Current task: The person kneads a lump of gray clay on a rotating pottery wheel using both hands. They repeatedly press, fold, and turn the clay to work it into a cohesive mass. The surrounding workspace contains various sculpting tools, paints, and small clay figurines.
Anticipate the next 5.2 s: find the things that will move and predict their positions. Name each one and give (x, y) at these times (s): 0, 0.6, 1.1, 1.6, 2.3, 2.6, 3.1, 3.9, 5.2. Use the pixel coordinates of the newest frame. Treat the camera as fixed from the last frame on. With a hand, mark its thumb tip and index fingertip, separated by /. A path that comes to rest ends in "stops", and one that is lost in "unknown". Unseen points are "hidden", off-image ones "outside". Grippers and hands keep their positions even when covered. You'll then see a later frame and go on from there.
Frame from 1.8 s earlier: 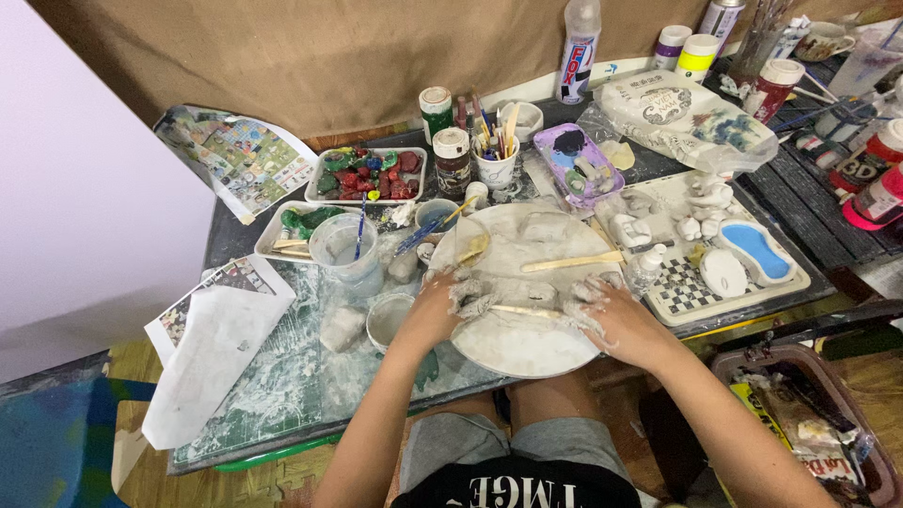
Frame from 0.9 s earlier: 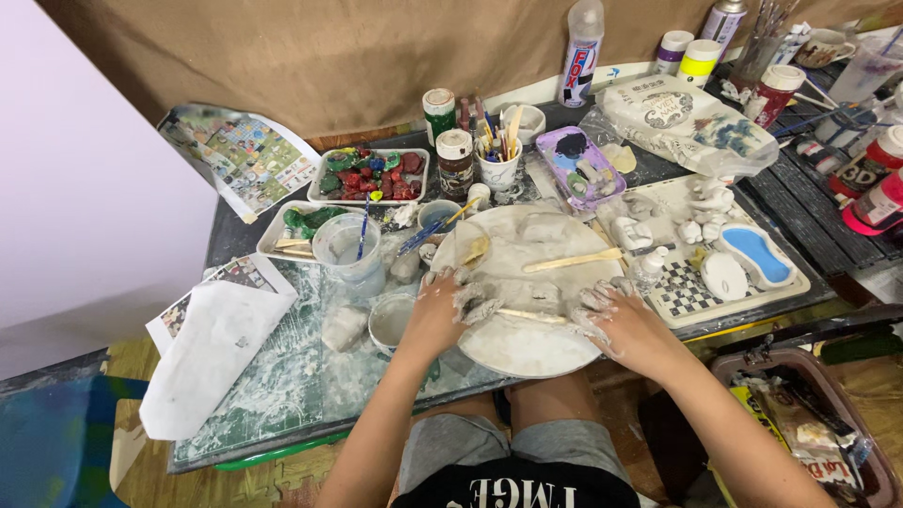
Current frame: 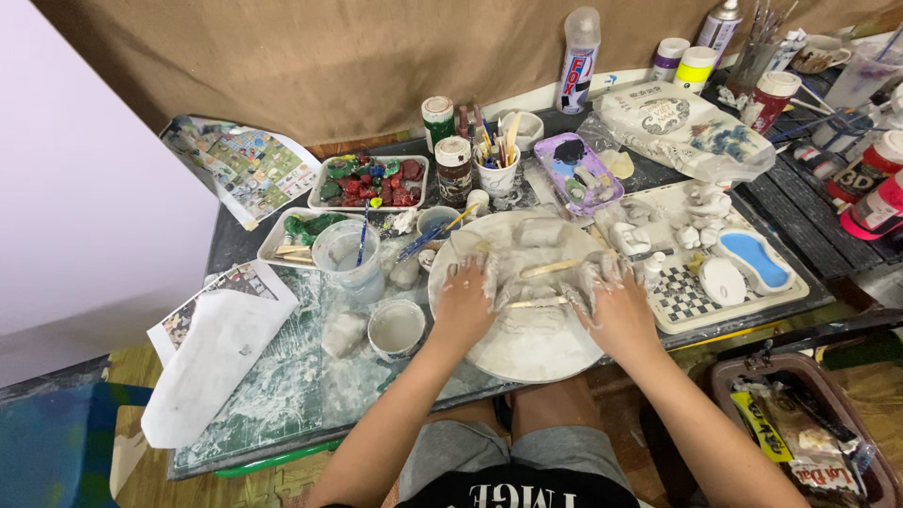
thin wooden stick: (535, 302) (532, 301) (532, 299) (529, 295) (541, 285) (542, 258) stops
left hand: (493, 313)/(487, 277) (501, 286)/(501, 248) (463, 316)/(461, 269) (470, 304)/(471, 286) (477, 290)/(469, 253) (501, 319)/(507, 292) (513, 351)/(513, 319) (493, 321)/(476, 278) (493, 321)/(496, 290)
right hand: (576, 302)/(591, 273) (563, 288)/(573, 258) (592, 316)/(590, 280) (591, 301)/(579, 281) (597, 304)/(593, 286) (599, 293)/(599, 260) (593, 281)/(586, 256) (589, 347)/(582, 311) (580, 331)/(569, 281)

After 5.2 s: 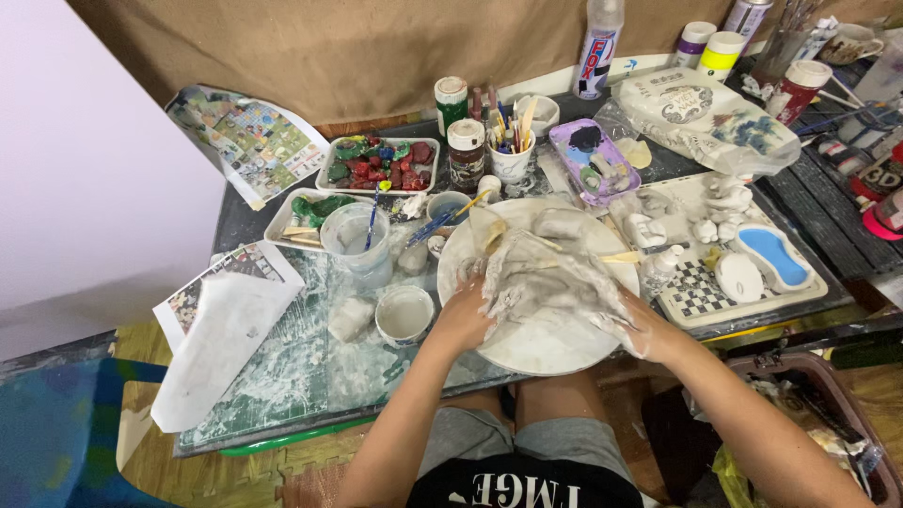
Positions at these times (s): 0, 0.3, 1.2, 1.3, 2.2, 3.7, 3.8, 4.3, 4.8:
gray clay lump: (539, 292) (538, 288) (538, 292) (540, 290) (511, 291) (483, 300) (483, 299) (477, 303) (478, 308)
left hand: (500, 309)/(503, 278) (501, 311)/(511, 280) (497, 311)/(500, 275) (504, 315)/(511, 272) (470, 292)/(461, 261) (469, 305)/(448, 267) (470, 298)/(443, 268) (460, 303)/(441, 282) (464, 313)/(456, 293)
right hand: (589, 322)/(580, 271) (583, 336)/(563, 289) (594, 351)/(575, 312) (596, 335)/(584, 285) (562, 349)/(548, 289) (527, 350)/(499, 301) (528, 330)/(510, 279) (523, 353)/(515, 322) (513, 375)/(511, 344)

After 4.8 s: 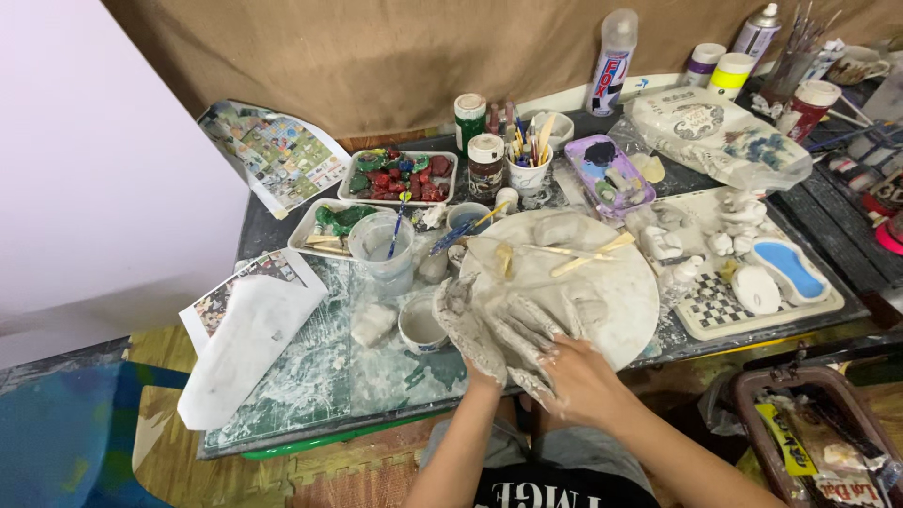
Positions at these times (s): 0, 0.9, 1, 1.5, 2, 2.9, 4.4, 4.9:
gray clay lump: (499, 317) (536, 305) (546, 306) (561, 307) (563, 301) (573, 310) stops
left hand: (484, 322)/(477, 303) (505, 327)/(496, 288) (515, 332)/(515, 298) (520, 324)/(532, 295) (543, 326)/(534, 287) (555, 340)/(535, 294) (526, 334)/(512, 292) (521, 324)/(523, 294)
right hand: (538, 384)/(535, 353) (613, 394)/(592, 353) (602, 391)/(595, 363) (610, 380)/(601, 358) (604, 320)/(598, 280) (600, 336)/(603, 289) (739, 326)/(677, 272) (643, 260)/(587, 259)

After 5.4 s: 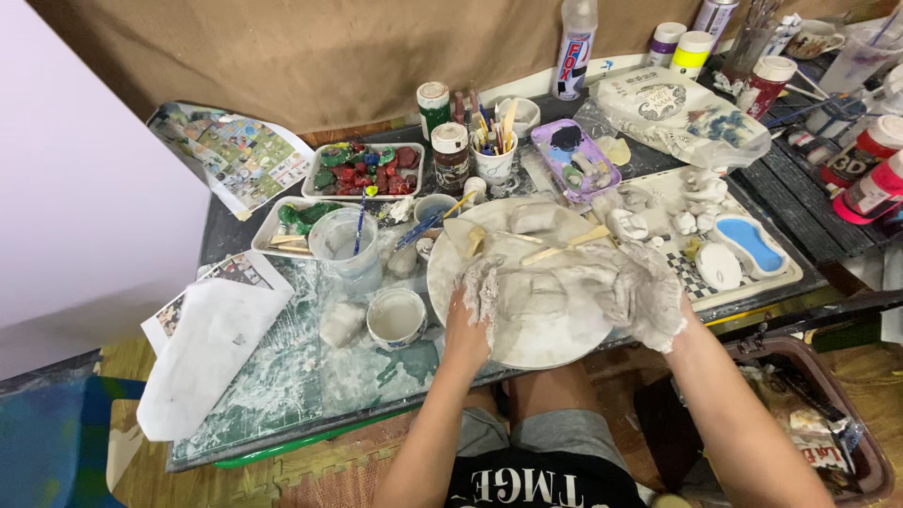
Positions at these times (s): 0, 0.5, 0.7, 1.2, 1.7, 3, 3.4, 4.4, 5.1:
left hand: (489, 310)/(491, 278) (486, 301)/(487, 270) (524, 336)/(523, 294) (500, 302)/(531, 273) (524, 303)/(526, 267) (551, 316)/(524, 279) (556, 368)/(556, 322) (590, 388)/(558, 307) (485, 311)/(467, 279)
right hand: (628, 240)/(580, 251) (624, 247)/(573, 253) (655, 249)/(607, 220) (649, 283)/(588, 251) (648, 292)/(598, 268) (655, 356)/(655, 295) (627, 356)/(635, 285) (642, 345)/(629, 270) (575, 338)/(567, 307)

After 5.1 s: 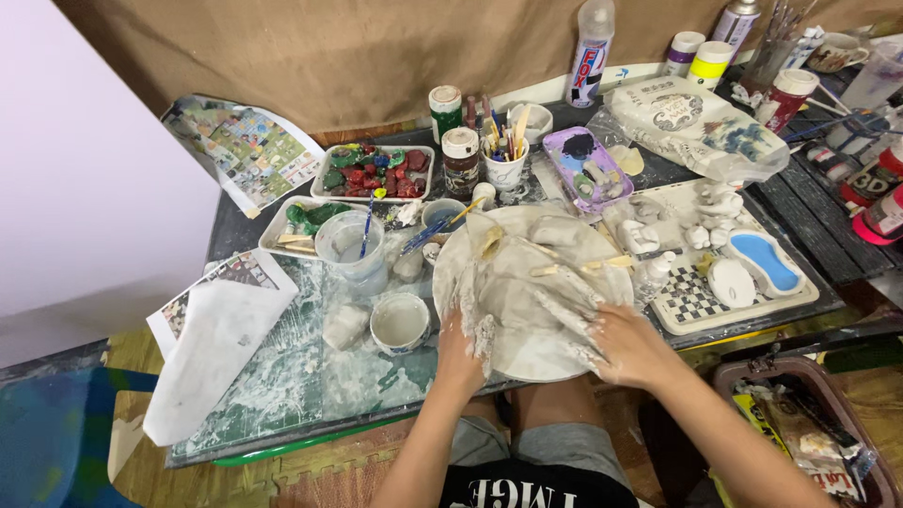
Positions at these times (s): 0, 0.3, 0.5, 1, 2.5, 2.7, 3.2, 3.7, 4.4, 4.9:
gray clay lump: (533, 302) (530, 302) (529, 302) (527, 297) (526, 302) (521, 297) (513, 294) (501, 294) (524, 298) (506, 303)
left hand: (489, 321)/(471, 287) (492, 321)/(475, 292) (495, 322)/(475, 295) (488, 305)/(475, 272) (488, 327)/(488, 294) (485, 331)/(479, 297) (484, 322)/(465, 289) (480, 306)/(469, 281) (490, 327)/(482, 300) (493, 327)/(481, 289)
right hand: (580, 350)/(572, 318) (612, 348)/(608, 319) (590, 360)/(585, 333) (597, 333)/(593, 316) (575, 342)/(571, 318) (571, 360)/(551, 317) (573, 353)/(587, 346) (537, 294)/(531, 271) (564, 334)/(557, 292) (539, 349)/(526, 306)

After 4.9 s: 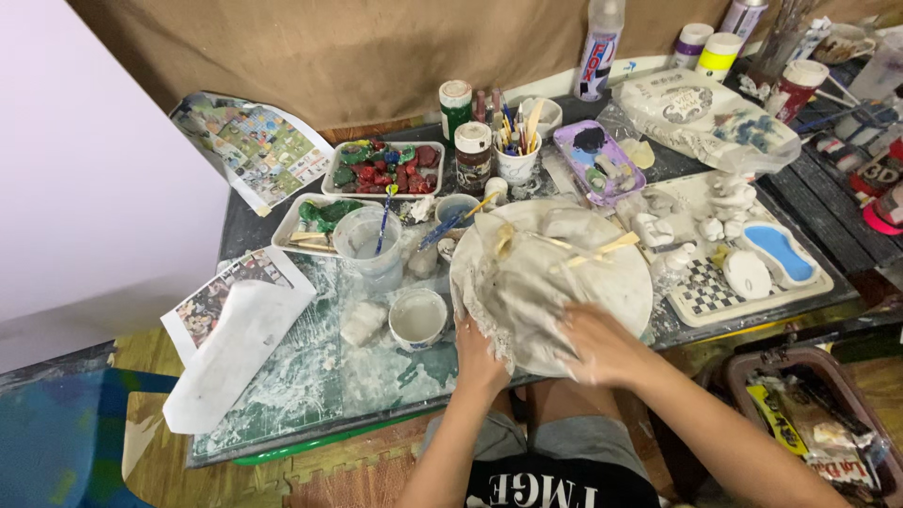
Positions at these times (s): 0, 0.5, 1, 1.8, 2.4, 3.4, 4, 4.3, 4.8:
gray clay lump: (525, 298) (526, 301) (524, 298) (534, 301) (542, 305) (555, 309) (576, 290) (581, 286) (585, 285)
left hand: (513, 322)/(499, 284) (512, 327)/(498, 289) (522, 326)/(498, 287) (521, 333)/(508, 297) (538, 342)/(522, 299) (493, 331)/(455, 307) (496, 318)/(495, 282) (495, 320)/(490, 292) (498, 322)/(492, 292)
right hand: (556, 344)/(542, 301) (563, 363)/(546, 321) (575, 351)/(552, 310) (573, 354)/(558, 306) (566, 341)/(564, 275) (567, 340)/(558, 296) (583, 309)/(582, 258) (600, 311)/(614, 301) (594, 323)/(611, 281)

